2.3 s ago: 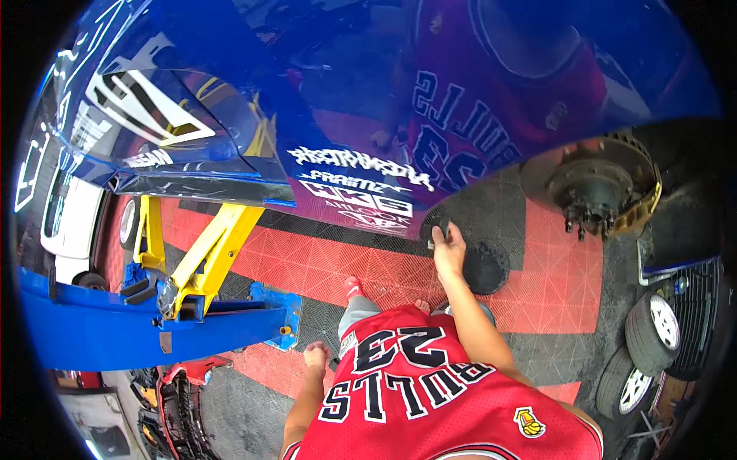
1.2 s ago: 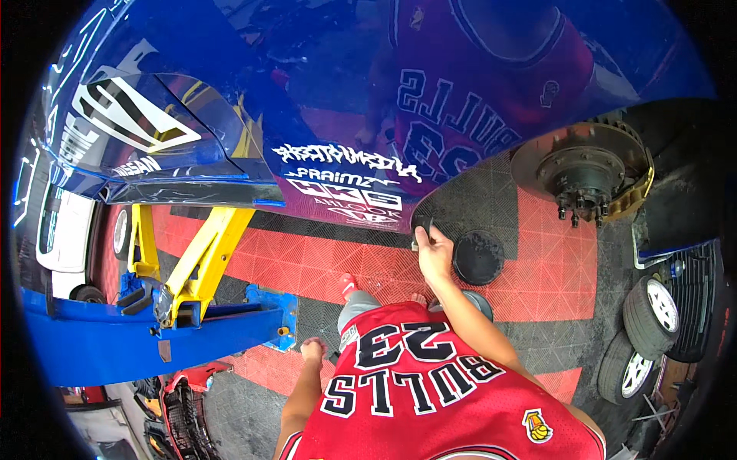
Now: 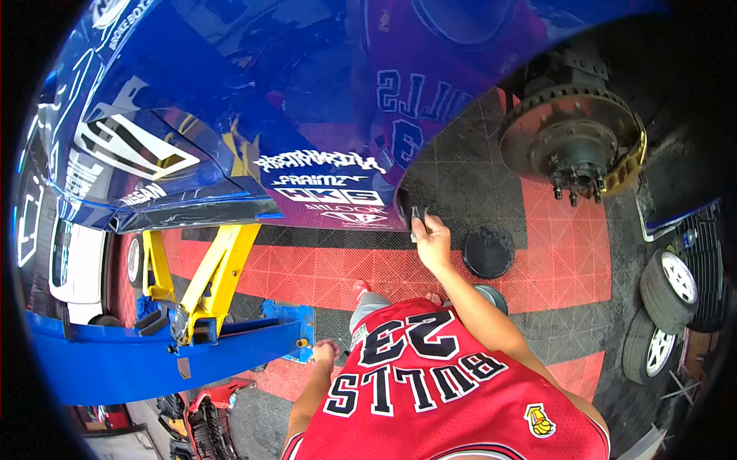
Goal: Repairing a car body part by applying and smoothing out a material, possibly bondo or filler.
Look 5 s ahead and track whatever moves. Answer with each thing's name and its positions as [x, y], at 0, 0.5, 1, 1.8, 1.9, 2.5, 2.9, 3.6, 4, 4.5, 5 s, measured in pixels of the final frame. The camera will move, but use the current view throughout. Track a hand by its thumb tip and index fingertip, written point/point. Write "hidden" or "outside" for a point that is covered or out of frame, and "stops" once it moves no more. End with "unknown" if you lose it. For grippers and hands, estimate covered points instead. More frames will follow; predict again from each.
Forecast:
sanding block wrapped in dark sandpaper: [418, 223] [412, 216] [408, 222] [410, 228] [407, 234] [406, 223] [405, 213] [409, 202] [409, 202] [407, 222] [409, 215]
left hand: [328, 344]/[332, 341] [318, 338]/[321, 339] [309, 339]/[310, 341] [310, 339]/[311, 341] [310, 341]/[312, 343] [309, 343]/[309, 344] [306, 340]/[308, 341] [310, 339]/[311, 340] [310, 339]/[314, 341] [312, 337]/[315, 339] [315, 342]/[317, 344]
right hand: [415, 221]/[414, 218] [412, 223]/[411, 214] [408, 227]/[408, 216] [408, 232]/[413, 225] [405, 239]/[410, 233] [404, 227]/[408, 223] [407, 214]/[411, 209] [409, 204]/[412, 198] [409, 203]/[413, 196] [408, 223]/[412, 217] [410, 219]/[410, 209]

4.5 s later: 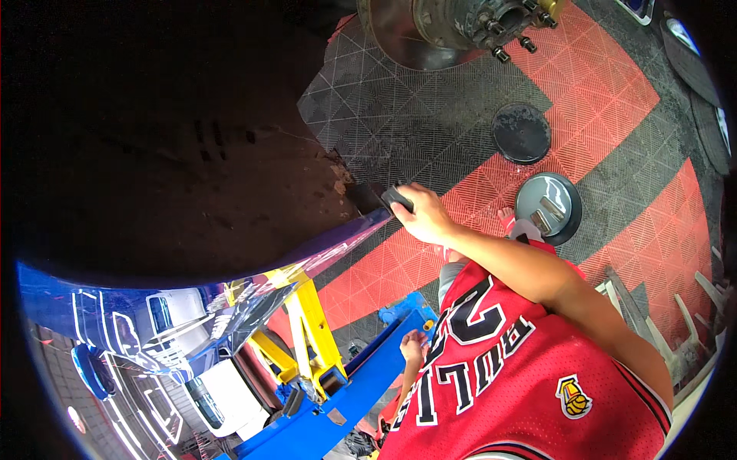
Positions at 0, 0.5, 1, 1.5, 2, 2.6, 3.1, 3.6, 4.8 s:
sanding block wrapped in dark sandpaper: [395, 200] [392, 194] [399, 196] [404, 188] [403, 172] [402, 168] [404, 172] [405, 173] [399, 168]
left hand: [413, 329]/[417, 328] [418, 332]/[421, 331] [424, 333]/[427, 332] [428, 330]/[432, 327] [445, 329]/[447, 324] [436, 330]/[440, 327] [439, 324]/[444, 322] [439, 322]/[444, 320] [442, 317]/[447, 314]
right hand: [396, 201]/[397, 192] [395, 196]/[389, 187] [402, 200]/[395, 189] [404, 195]/[399, 183] [394, 175]/[387, 154] [392, 170]/[392, 162] [395, 172]/[399, 169] [397, 173]/[406, 173] [388, 166]/[403, 167]

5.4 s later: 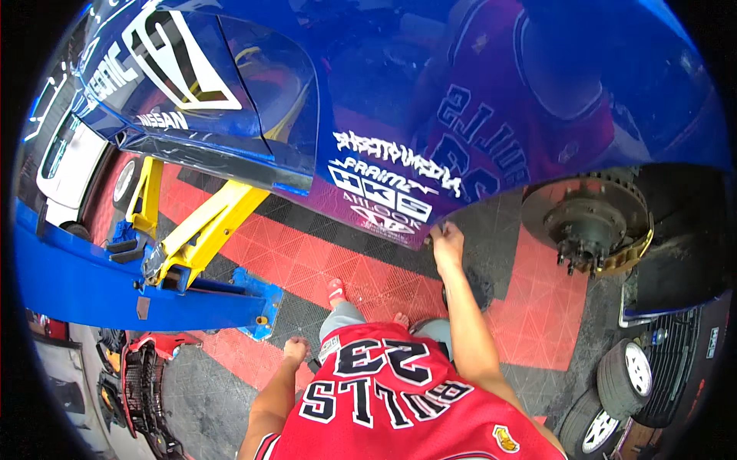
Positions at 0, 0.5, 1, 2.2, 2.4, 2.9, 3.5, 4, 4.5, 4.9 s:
sanding block wrapped in dark sandpaper: [435, 233] [431, 237] [432, 240] [433, 239] [437, 232] [426, 245] [425, 229] [425, 238] [424, 235] [418, 243]
left hand: [305, 336]/[309, 339] [301, 335]/[305, 337] [302, 335]/[306, 337] [302, 340]/[306, 341] [303, 337]/[307, 339] [300, 333]/[304, 333] [295, 326]/[299, 330] [286, 330]/[286, 333] [287, 322]/[288, 325] [287, 324]/[287, 324]
right hand: [434, 222]/[436, 226] [430, 231]/[430, 232] [428, 235]/[429, 239] [428, 236]/[430, 235] [433, 226]/[434, 224] [420, 243]/[423, 237] [420, 230]/[427, 222] [422, 239]/[428, 232] [419, 237]/[425, 230] [414, 242]/[420, 238]

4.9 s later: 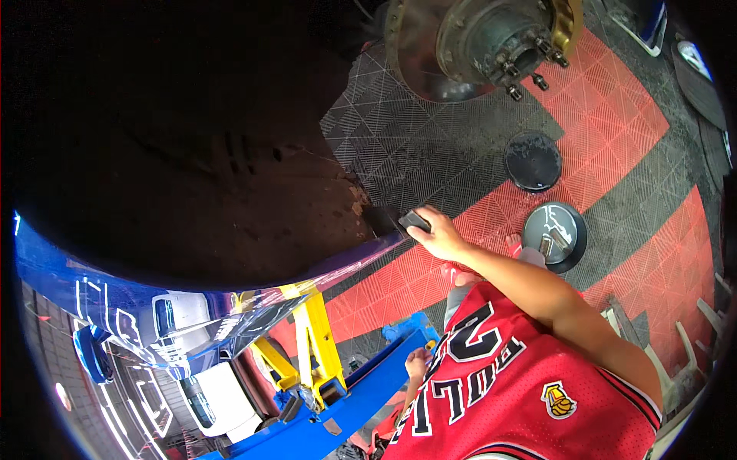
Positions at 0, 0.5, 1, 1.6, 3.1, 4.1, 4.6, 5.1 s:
sanding block wrapped in dark sandpaper: [415, 223] [398, 212] [399, 205] [414, 223] [403, 212] [405, 202] [406, 213] [409, 205]
left hand: [423, 349]/[424, 347] [424, 350]/[428, 348] [424, 344]/[428, 344] [425, 342]/[429, 341] [433, 345]/[438, 343] [426, 349]/[430, 348] [431, 350]/[433, 349] [444, 342]/[448, 339]
right hand: [410, 228]/[413, 217] [394, 218]/[400, 210] [396, 212]/[402, 206] [411, 227]/[419, 219] [400, 219]/[402, 206] [402, 209]/[406, 199] [402, 219]/[407, 210] [401, 207]/[406, 204]

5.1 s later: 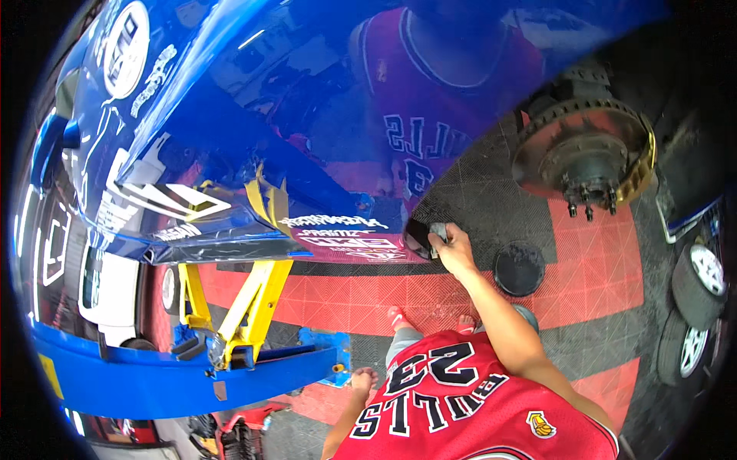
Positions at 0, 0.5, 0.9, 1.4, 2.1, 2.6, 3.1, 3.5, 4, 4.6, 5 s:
sanding block wrapped in dark sandpaper: [438, 236] [443, 244] [434, 254] [459, 268] [462, 277] [453, 278] [445, 264] [445, 258] [450, 251] [445, 249] [446, 245]
left hand: [369, 369]/[373, 369] [368, 372]/[372, 369] [358, 359]/[360, 360] [412, 306]/[412, 275] [429, 278]/[422, 239] [432, 261]/[420, 275] [431, 261]/[423, 277] [386, 299]/[387, 310] [358, 309]/[366, 319] [384, 271]/[410, 264] [394, 283]/[415, 276]
right hand: [432, 233]/[435, 234] [437, 244]/[438, 243] [429, 255]/[432, 254] [456, 266]/[467, 255] [459, 272]/[463, 264] [449, 276]/[453, 267] [443, 266]/[449, 252] [441, 257]/[441, 250] [446, 249]/[447, 242] [443, 246]/[445, 237] [443, 240]/[444, 234]

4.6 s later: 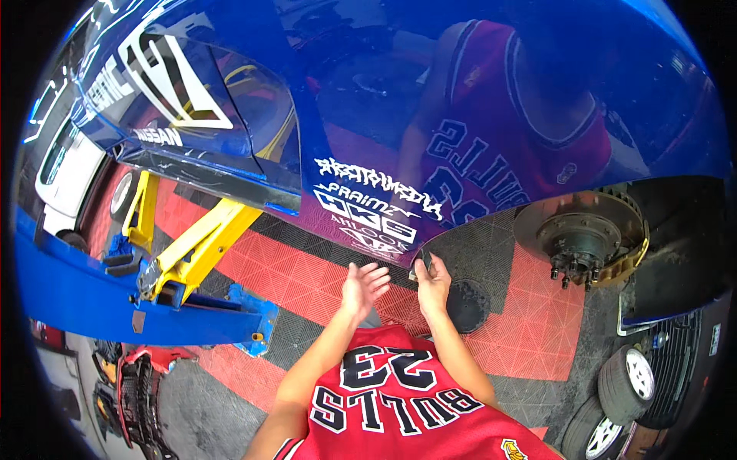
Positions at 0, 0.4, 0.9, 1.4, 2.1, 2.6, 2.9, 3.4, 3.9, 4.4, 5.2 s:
sanding block wrapped in dark sandpaper: [419, 263] [422, 260] [419, 257] [419, 263] [419, 267] [417, 274] [421, 265] [420, 263] [421, 251] [422, 294] [435, 289]
left hand: [350, 262]/[376, 264] [352, 277]/[375, 278] [358, 279]/[378, 283] [361, 280]/[381, 285] [366, 280]/[384, 284] [360, 276]/[377, 281] [364, 281]/[380, 286] [372, 280]/[389, 287] [373, 285]/[389, 291] [413, 275]/[430, 285] [423, 275]/[433, 283]
right hand: [419, 260]/[423, 252] [422, 254]/[423, 249] [420, 252]/[422, 245] [420, 259]/[423, 252] [417, 265]/[419, 256] [416, 272]/[419, 263] [420, 264]/[421, 256] [419, 261]/[423, 254] [420, 247]/[424, 239] [430, 292]/[427, 287] [452, 295]/[444, 288]

